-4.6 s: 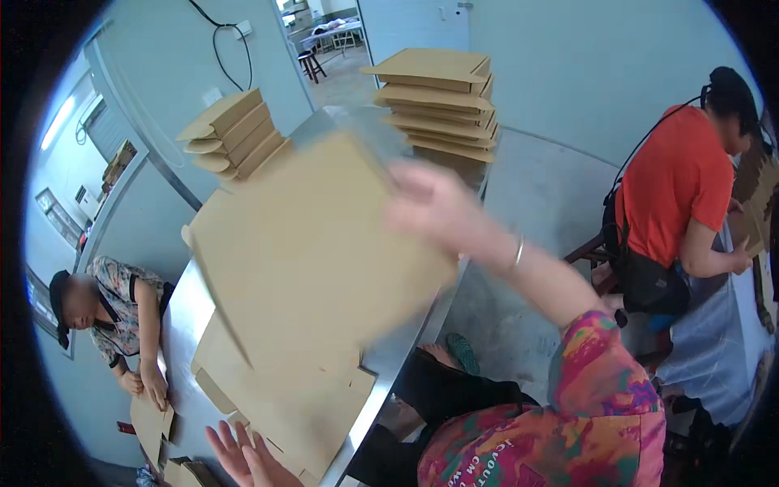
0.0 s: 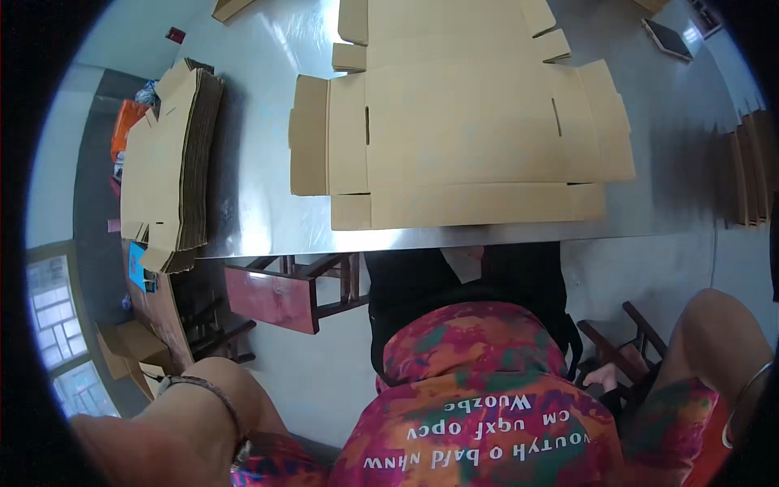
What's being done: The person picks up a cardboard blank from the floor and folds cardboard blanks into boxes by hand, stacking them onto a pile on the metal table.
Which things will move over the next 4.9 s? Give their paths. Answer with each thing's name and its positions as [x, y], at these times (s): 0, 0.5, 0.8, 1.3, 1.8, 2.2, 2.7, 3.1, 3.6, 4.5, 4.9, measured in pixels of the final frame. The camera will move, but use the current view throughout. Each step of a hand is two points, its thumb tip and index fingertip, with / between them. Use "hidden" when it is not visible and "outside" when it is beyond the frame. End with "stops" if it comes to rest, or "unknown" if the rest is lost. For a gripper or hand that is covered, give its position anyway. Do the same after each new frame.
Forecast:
brown cardboard box blank: [460, 103] [460, 103] [460, 103] [473, 88] [471, 77] [478, 83] [489, 82] [480, 82] [469, 85] [463, 101] [466, 101]
left hand: outside/[134, 454] outside/[173, 424] outside/[183, 420] [425, 243]/[416, 176] [407, 226]/[407, 177] [441, 202]/[437, 192] [450, 223]/[449, 219] [466, 225]/[464, 219] [461, 228]/[466, 219] [365, 236]/[323, 175] [360, 224]/[320, 166]

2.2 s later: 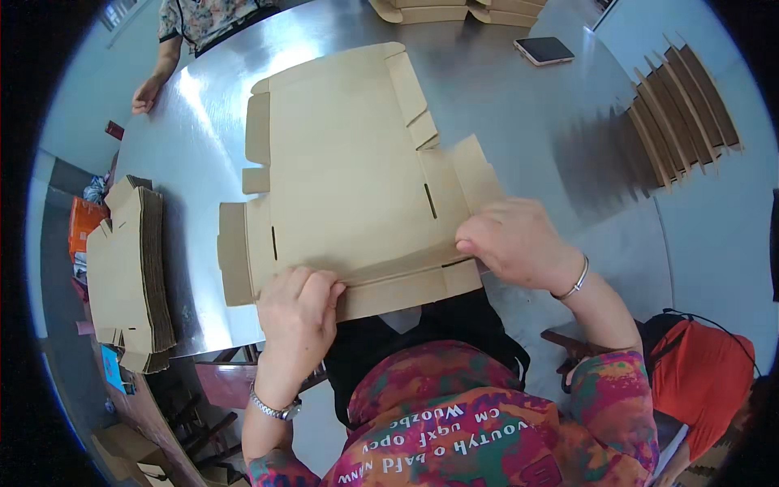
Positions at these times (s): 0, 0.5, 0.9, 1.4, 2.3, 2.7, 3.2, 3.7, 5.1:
brown cardboard box blank: [344, 177] [349, 175] [346, 175] [336, 181] [338, 194] [341, 193] [344, 190] [334, 182] [359, 208]
left hand: [335, 285]/[329, 279] [346, 300]/[341, 299] [362, 297]/[356, 294] [359, 300]/[358, 293] [292, 322]/[245, 285] [285, 314]/[242, 278] [312, 307]/[282, 286] [273, 282]/[268, 283] [289, 259]/[269, 228]
right hand: [463, 247]/[467, 240] [455, 237]/[473, 198] [459, 232]/[479, 180] [447, 255]/[455, 197] [461, 203]/[474, 200] [457, 204]/[467, 202] [455, 208]/[467, 206] [441, 217]/[444, 190] [434, 176]/[430, 145]

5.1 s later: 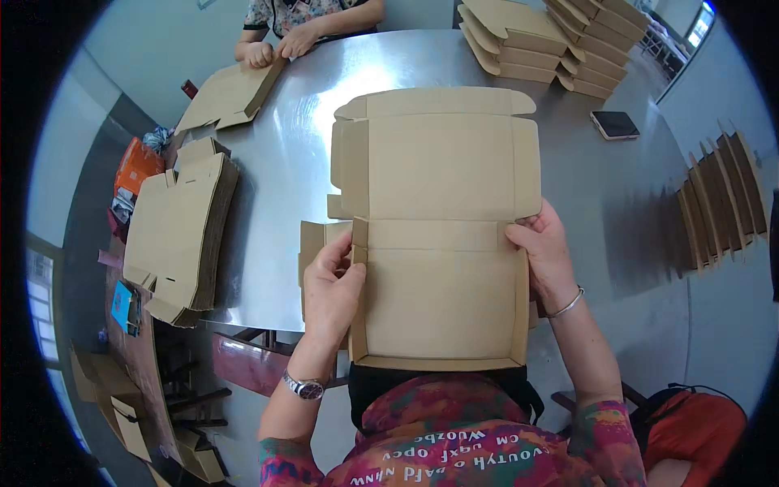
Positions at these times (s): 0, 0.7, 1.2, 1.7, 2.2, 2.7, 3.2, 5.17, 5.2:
brown cardboard box blank: [436, 237] [432, 246] [437, 246] [435, 290] [434, 282] [429, 330] [499, 320] [760, 175] [760, 175]
brown cardboard box blank: hidden hidden [418, 184] [418, 184] [418, 184] [418, 184] [418, 184] [426, 222] [425, 223]
left hand: [364, 266]/[349, 232] [356, 261]/[343, 234] [361, 272]/[348, 249] [363, 288]/[357, 267] [349, 285]/[351, 270] [358, 306]/[337, 258] [350, 307]/[313, 236] [409, 348]/[402, 306] [410, 348]/[402, 306]
right hand: [510, 227]/[511, 198] [508, 225]/[508, 194] [508, 260]/[514, 236] [510, 290]/[515, 233] [512, 290]/[520, 262] [502, 332]/[497, 271] [525, 306]/[544, 224] [540, 289]/[557, 256] [540, 290]/[556, 257]

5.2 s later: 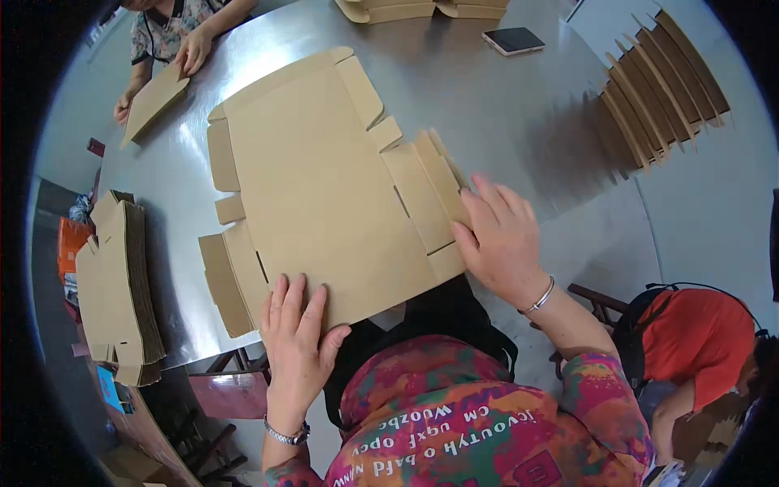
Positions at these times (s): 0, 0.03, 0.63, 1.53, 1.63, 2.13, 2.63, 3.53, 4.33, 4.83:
brown cardboard box blank: [319, 195] [319, 197] [321, 200] [316, 182] [317, 183] [314, 183] stops
left hand: [344, 331]/[319, 290] [345, 331]/[319, 291] [347, 336]/[318, 291] [325, 280]/[313, 290] [326, 278]/[312, 287] [333, 290]/[318, 299] [337, 293]/[322, 303] [279, 317]/[205, 288] [253, 309]/[223, 281] [288, 314]/[244, 279]
right hand: [462, 228]/[468, 187] [462, 229]/[467, 188] [459, 228]/[465, 213] [464, 208]/[455, 183] [462, 214]/[456, 186] [426, 227]/[428, 189] [414, 198]/[425, 188] [420, 195]/[433, 189] [421, 198]/[435, 195] [421, 199]/[432, 196]

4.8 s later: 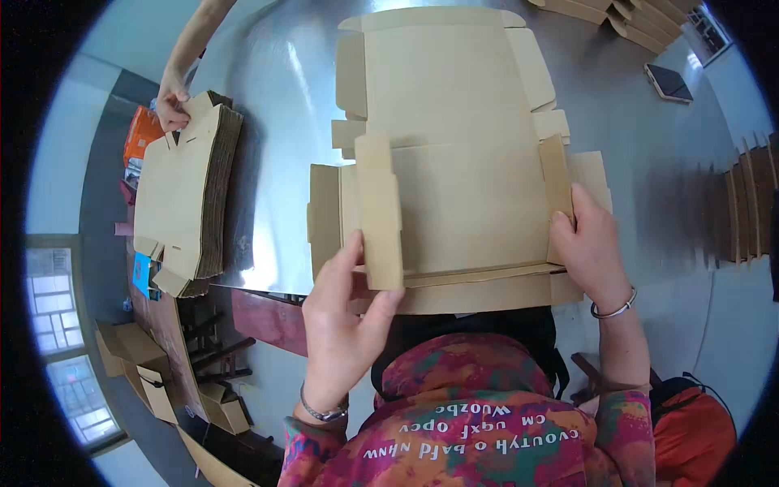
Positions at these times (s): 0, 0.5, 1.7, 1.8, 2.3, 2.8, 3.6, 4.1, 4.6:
brown cardboard box blank: [453, 149] [455, 150] [468, 147] [476, 151] [456, 158] [476, 164] [480, 208] [479, 287] [478, 289]
left hand: [393, 286]/[354, 232] [384, 238]/[361, 226] [389, 264]/[374, 254] [399, 263]/[379, 240] [374, 205]/[362, 187] [384, 201]/[364, 179] [394, 233]/[381, 215] [365, 249]/[368, 214] [363, 250]/[379, 228]
right hand: [563, 215]/[573, 216] [559, 215]/[568, 211] [560, 181]/[556, 151] [559, 187]/[561, 148] [565, 172]/[554, 149] [559, 163]/[556, 142] [567, 213]/[578, 188] [572, 254]/[569, 204] [606, 244]/[569, 212]

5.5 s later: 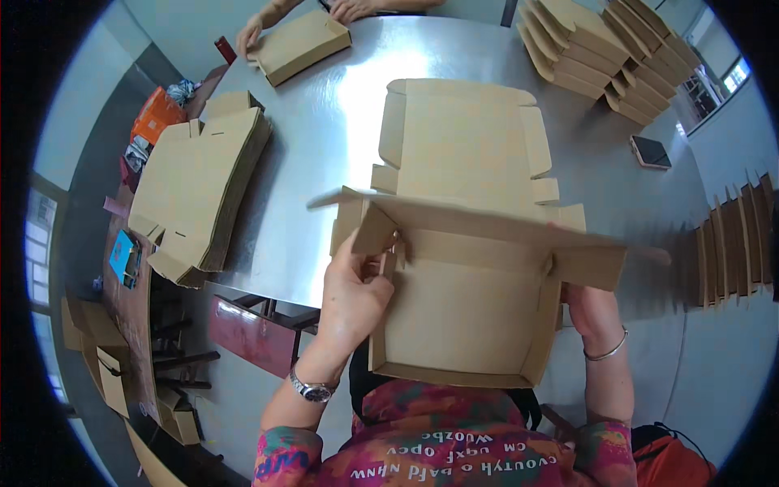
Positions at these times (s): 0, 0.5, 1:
brown cardboard box blank: [469, 274] [467, 268] [467, 329]
left hand: [380, 278]/[386, 235] [381, 268]/[385, 241] [371, 254]/[381, 242]
right hand: [574, 244]/[553, 224] [573, 243]/[558, 226] [549, 287]/[541, 238]

